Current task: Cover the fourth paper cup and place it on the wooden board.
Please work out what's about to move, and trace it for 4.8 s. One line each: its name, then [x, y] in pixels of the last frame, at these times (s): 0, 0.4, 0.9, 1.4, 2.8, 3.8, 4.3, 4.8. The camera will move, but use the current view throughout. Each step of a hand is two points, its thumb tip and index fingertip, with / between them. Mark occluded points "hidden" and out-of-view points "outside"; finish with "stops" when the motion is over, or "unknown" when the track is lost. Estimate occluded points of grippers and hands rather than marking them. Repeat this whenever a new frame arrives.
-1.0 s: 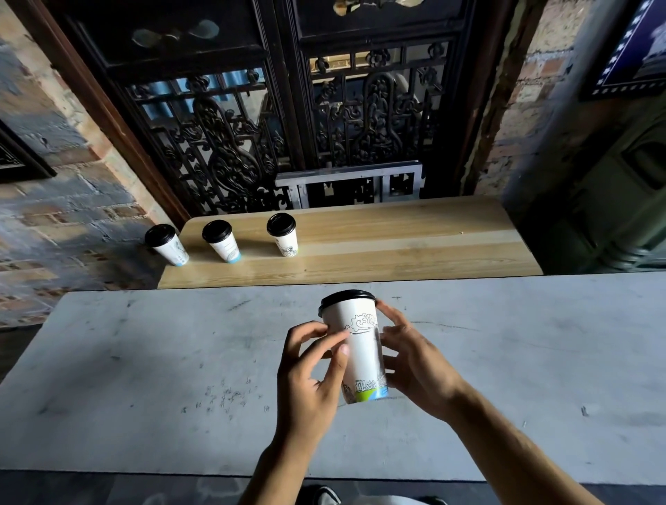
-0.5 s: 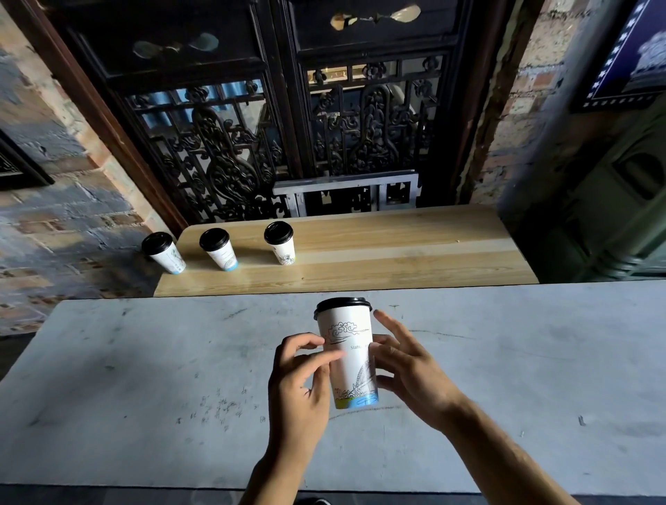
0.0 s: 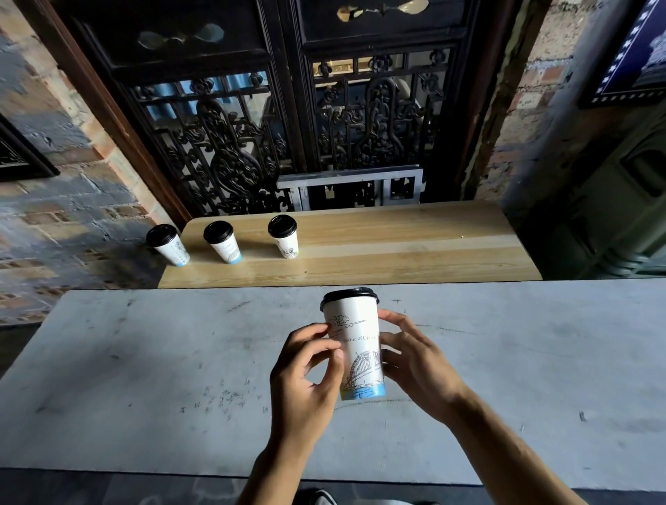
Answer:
white paper cup with black lid: [355, 343] [356, 341] [358, 341] [357, 339] [354, 333] [374, 330] [361, 314] [349, 268]
left hand: [335, 351]/[338, 347] [330, 353]/[338, 335] [338, 352]/[335, 339] [326, 354]/[342, 341] [335, 349]/[336, 333] [356, 350]/[356, 331] [351, 339]/[339, 317] [342, 287]/[334, 266]
right hand: [383, 340]/[370, 318] [380, 343]/[373, 317] [382, 337]/[371, 320] [379, 336]/[366, 316] [379, 346]/[364, 322] [394, 352]/[383, 323] [371, 342]/[368, 311] [351, 289]/[357, 268]

